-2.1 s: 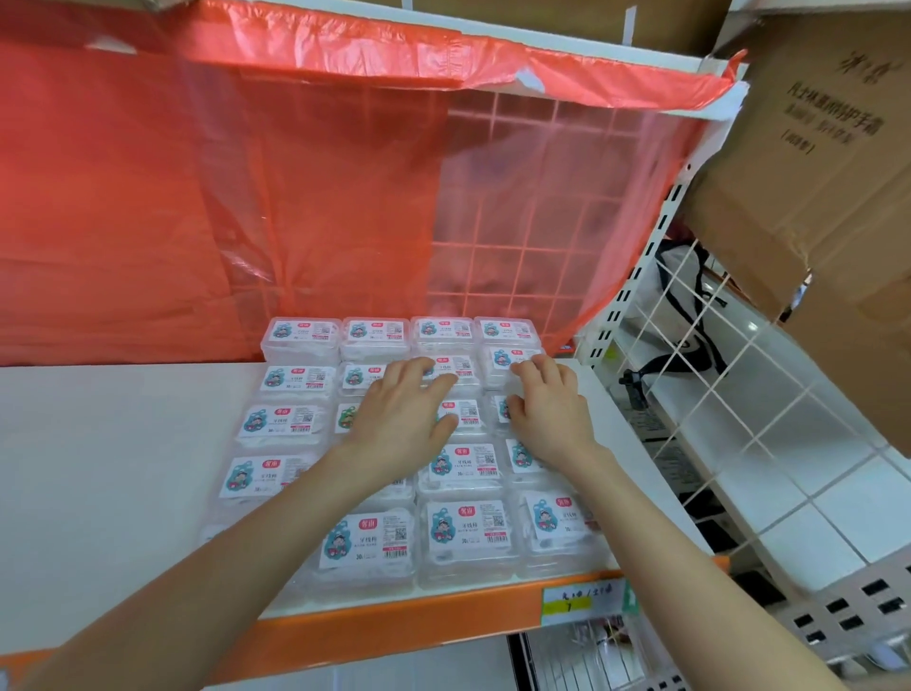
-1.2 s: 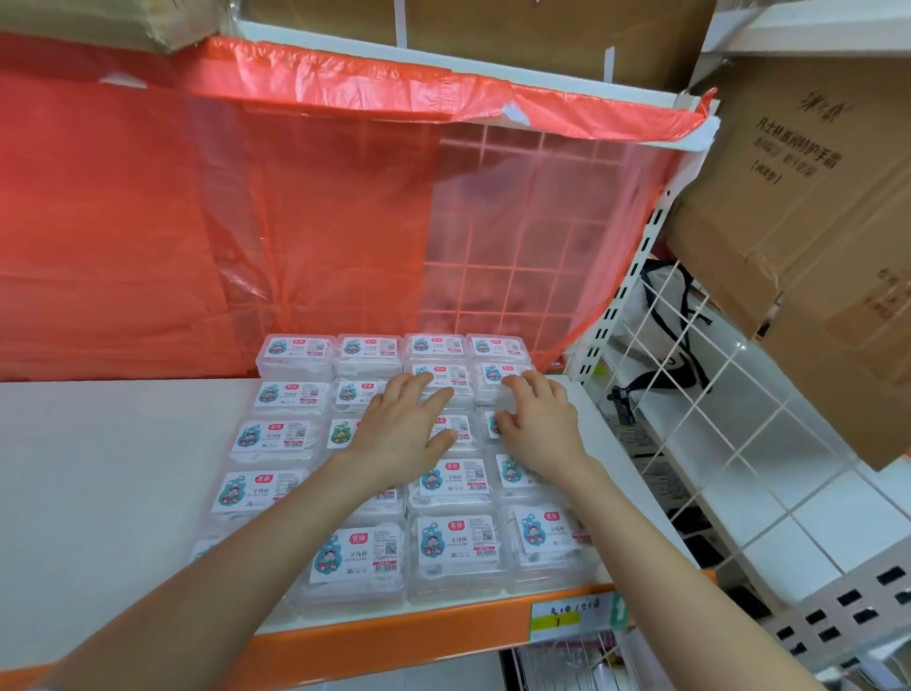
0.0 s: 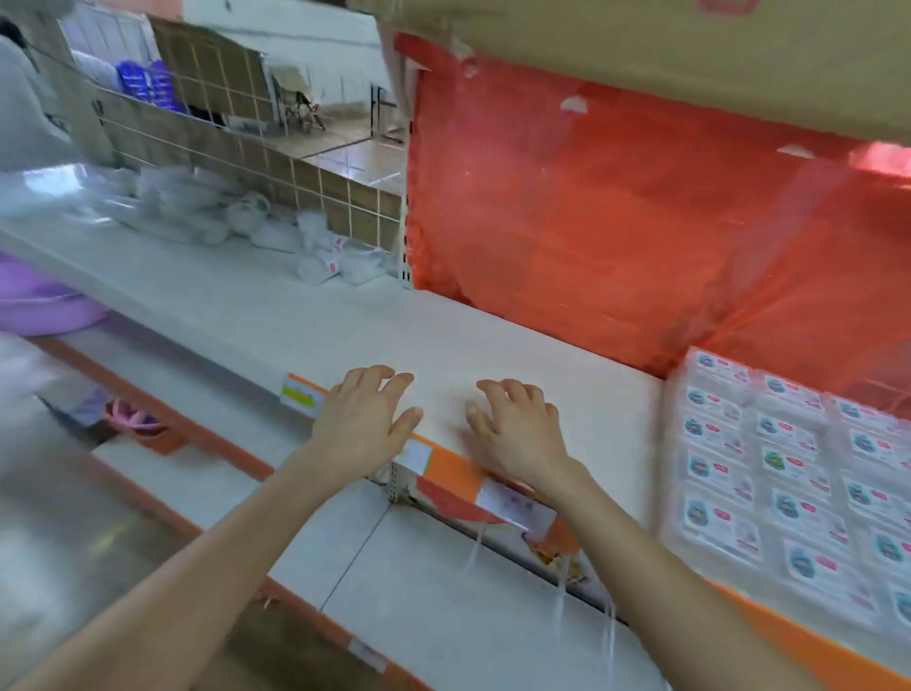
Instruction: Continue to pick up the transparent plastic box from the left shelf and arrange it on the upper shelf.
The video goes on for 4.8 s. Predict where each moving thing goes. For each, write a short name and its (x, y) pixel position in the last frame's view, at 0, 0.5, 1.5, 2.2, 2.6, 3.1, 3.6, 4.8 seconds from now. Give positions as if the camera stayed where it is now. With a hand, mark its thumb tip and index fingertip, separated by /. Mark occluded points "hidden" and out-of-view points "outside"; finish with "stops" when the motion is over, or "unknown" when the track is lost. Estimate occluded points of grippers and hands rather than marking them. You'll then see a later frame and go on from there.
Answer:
transparent plastic box with label: hidden hidden hidden hidden (94, 230) (73, 197) (95, 202) (132, 240)
left hand: (420, 406)/(407, 372) (204, 413)/(225, 382) (165, 259)/(165, 241) (93, 216)/(98, 199) (95, 238)/(105, 220) (68, 183)/(83, 194) (86, 196)/(103, 201) (93, 212)/(80, 201)
right hand: (471, 404)/(477, 378) (273, 396)/(291, 370) (197, 260)/(211, 253) (135, 214)/(156, 212) (108, 216)/(153, 223) (108, 231)/(135, 231) (70, 219)/(125, 201) (117, 246)/(151, 239)

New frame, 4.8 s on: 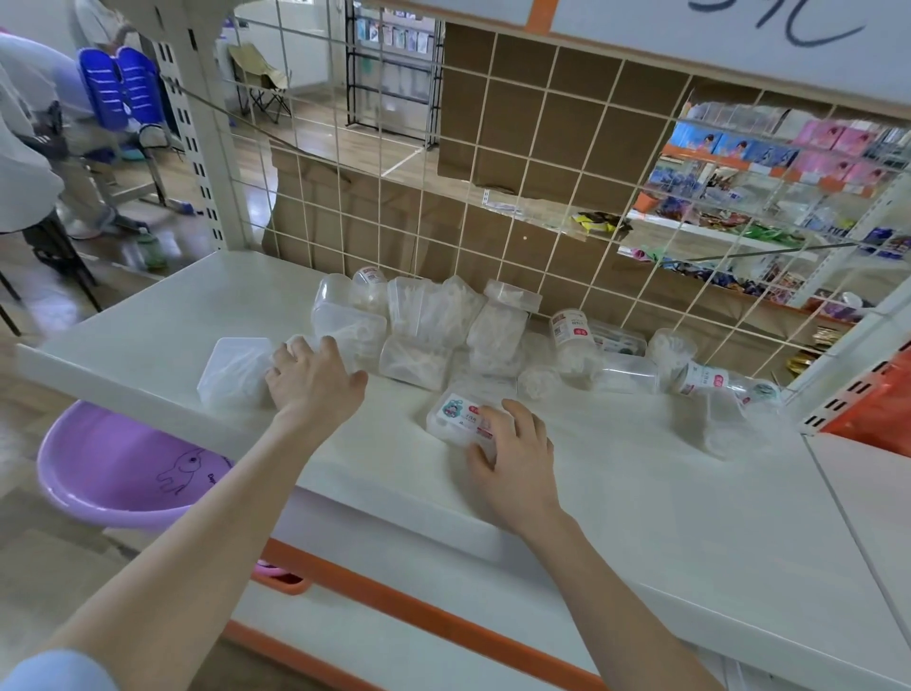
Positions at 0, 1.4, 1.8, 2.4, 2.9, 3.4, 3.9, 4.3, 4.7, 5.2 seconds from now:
transparent plastic box with label: (467, 423) hidden hidden (571, 468) (567, 472) (645, 514) outside outside outside outside
transparent plastic box with label: (316, 356) (449, 367) (453, 416) (474, 429) (471, 443) (541, 503) outside outside outside outside
left hand: (358, 368)/(322, 348) (450, 380)/(461, 364) (453, 380)/(464, 400) (496, 461)/(494, 403) (472, 466)/(474, 405) (557, 542)/(525, 470) outside outside outside outside
right hand: (471, 447)/(479, 412) (434, 412)/(466, 354) (465, 451)/(458, 364) (561, 494)/(579, 443) (566, 499)/(575, 452) (640, 547)/(648, 490) outside outside outside outside

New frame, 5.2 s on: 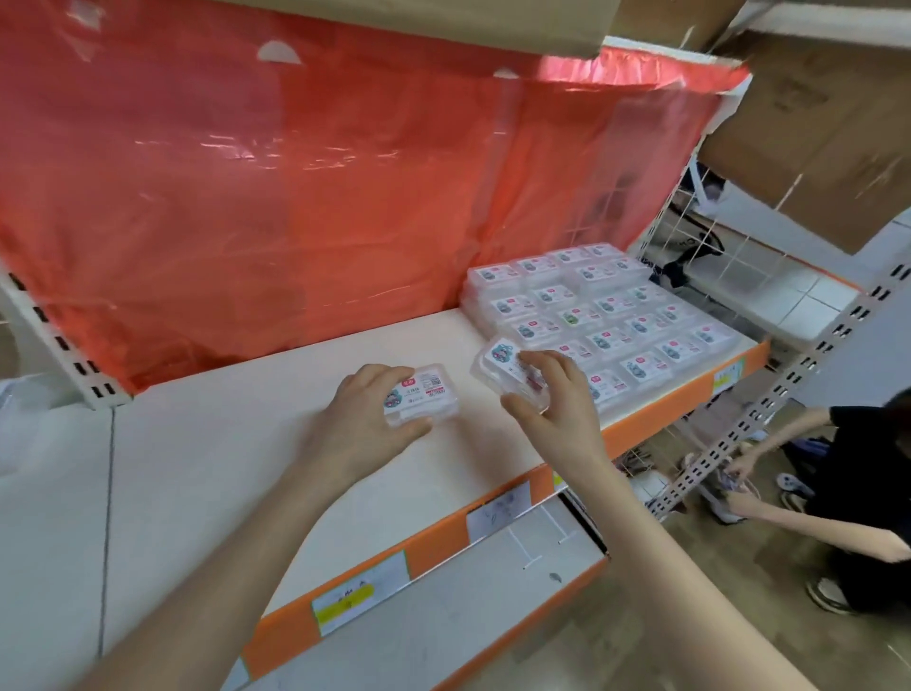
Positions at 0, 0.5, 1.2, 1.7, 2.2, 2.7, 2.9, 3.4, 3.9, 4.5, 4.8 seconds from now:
transparent plastic box with label: (512, 372) (590, 293) (581, 289) (576, 287) stops
transparent plastic box with label: (419, 395) (512, 337) (546, 333) (543, 335) (541, 329) (527, 310) (521, 309) (511, 302) (519, 301) stops
left hand: (435, 420)/(414, 369) (537, 353)/(512, 313) (589, 342)/(542, 315) (578, 346)/(543, 317) (576, 341)/(542, 312) (560, 318)/(530, 289) (546, 319)/(525, 288) (532, 311)/(516, 283) (548, 323)/(526, 295) (552, 321)/(520, 291) (549, 315)/(520, 286)
right hand: (505, 397)/(513, 356) (581, 317)/(579, 293) (577, 308)/(560, 283) (586, 308)/(562, 294) (576, 297)/(558, 282) (575, 306)/(559, 292) (575, 307)/(559, 291) (573, 309)/(559, 290) (577, 304)/(560, 289) (577, 300)/(558, 287) (577, 295)/(555, 279)

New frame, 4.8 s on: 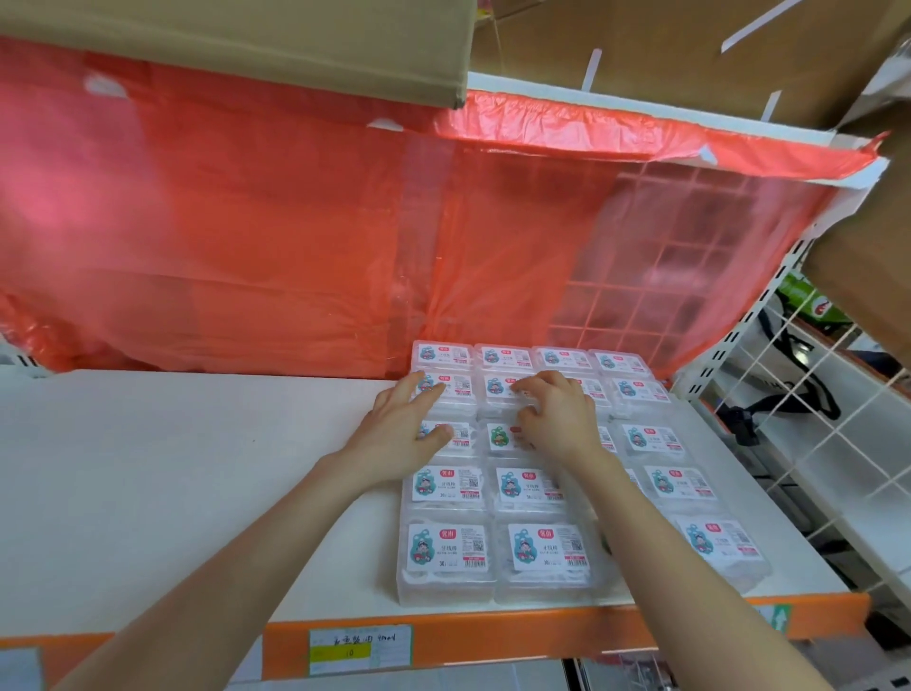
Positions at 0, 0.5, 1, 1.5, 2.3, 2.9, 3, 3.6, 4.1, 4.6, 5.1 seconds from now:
left hand: (451, 422)/(442, 375) (285, 418)/(275, 380) outside outside outside outside outside outside outside outside outside
right hand: (526, 409)/(511, 381) (341, 400)/(345, 370) outside outside outside outside outside outside outside outside outside

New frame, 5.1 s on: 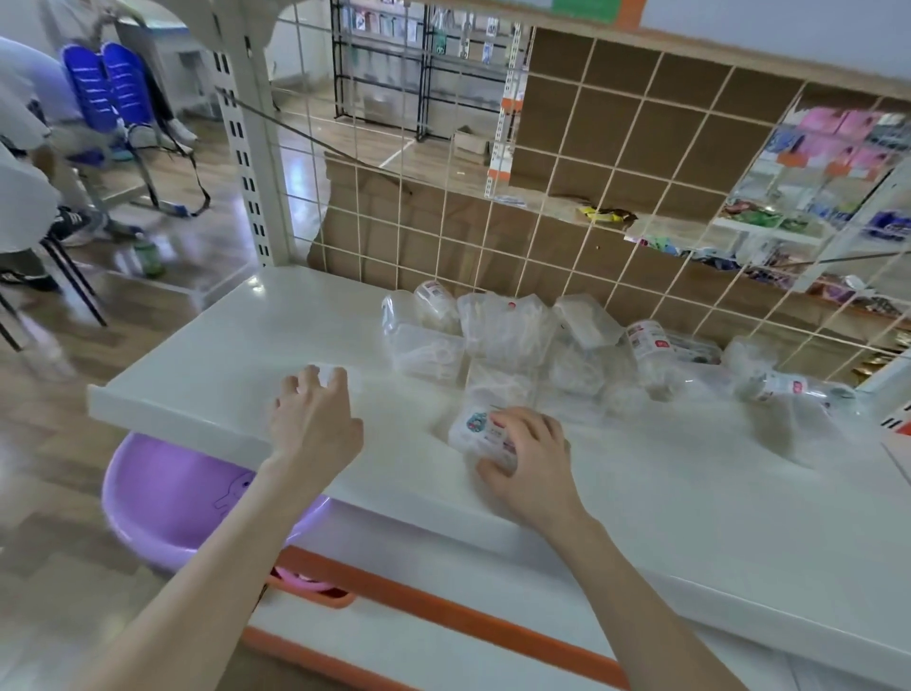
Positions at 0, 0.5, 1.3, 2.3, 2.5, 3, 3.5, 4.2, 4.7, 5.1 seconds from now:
transparent plastic box with label: (485, 433) (493, 428) hidden (597, 473) (600, 474) (651, 505) outside outside outside outside
transparent plastic box with label: (319, 395) (434, 387) (480, 412) (498, 439) (496, 446) (557, 486) outside outside outside outside
left hand: (348, 408)/(336, 366) (422, 367)/(441, 371) (454, 365)/(495, 403) (504, 462)/(502, 410) (497, 469)/(497, 412) (560, 521)/(539, 461) outside outside outside outside
right hand: (479, 459)/(486, 415) (504, 412)/(503, 396) (487, 442)/(496, 367) (590, 506)/(601, 462) (591, 496)/(600, 463) (655, 542)/(650, 497) outside outside outside outside

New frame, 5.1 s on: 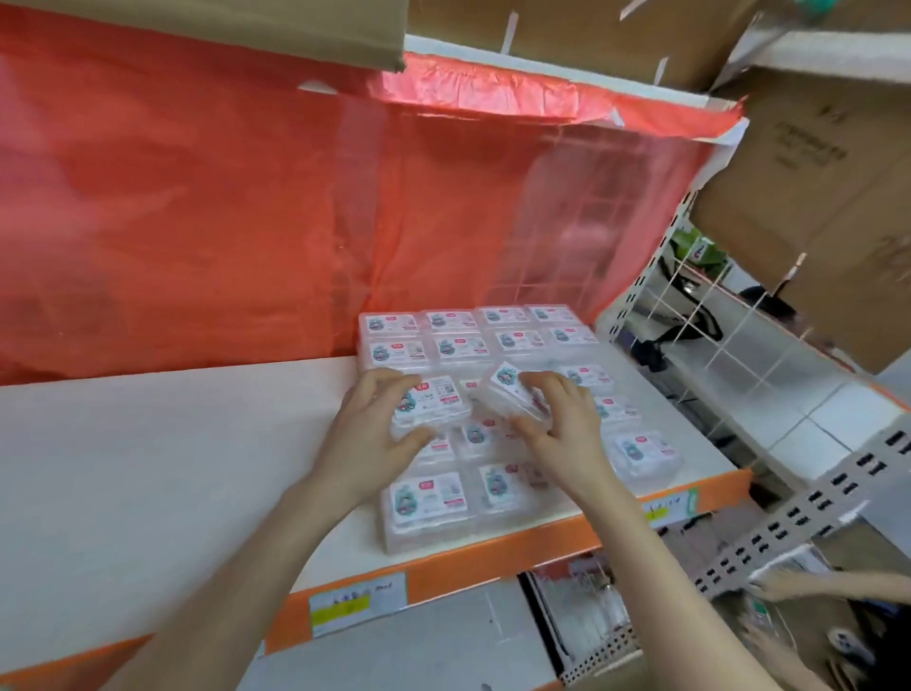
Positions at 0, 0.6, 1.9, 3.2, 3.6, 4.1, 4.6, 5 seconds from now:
transparent plastic box with label: (517, 392) (601, 378) (602, 367) (606, 367) (607, 365) (606, 365) (614, 365) (614, 365)
transparent plastic box with label: (428, 402) (536, 389) (540, 384) (544, 380) (545, 373) stops
left hand: (439, 427)/(422, 374) (538, 405)/(528, 355) (548, 433)/(536, 402) (554, 415)/(543, 376) (558, 412)/(548, 369) (560, 410)/(549, 368) (539, 393)/(518, 362) (429, 429)/(396, 405)
right hand: (513, 414)/(513, 380) (608, 402)/(588, 358) (598, 394)/(581, 373) (597, 397)/(583, 373) (596, 400)/(585, 379) (594, 390)/(583, 364) (573, 376)/(563, 352) (462, 415)/(452, 399)

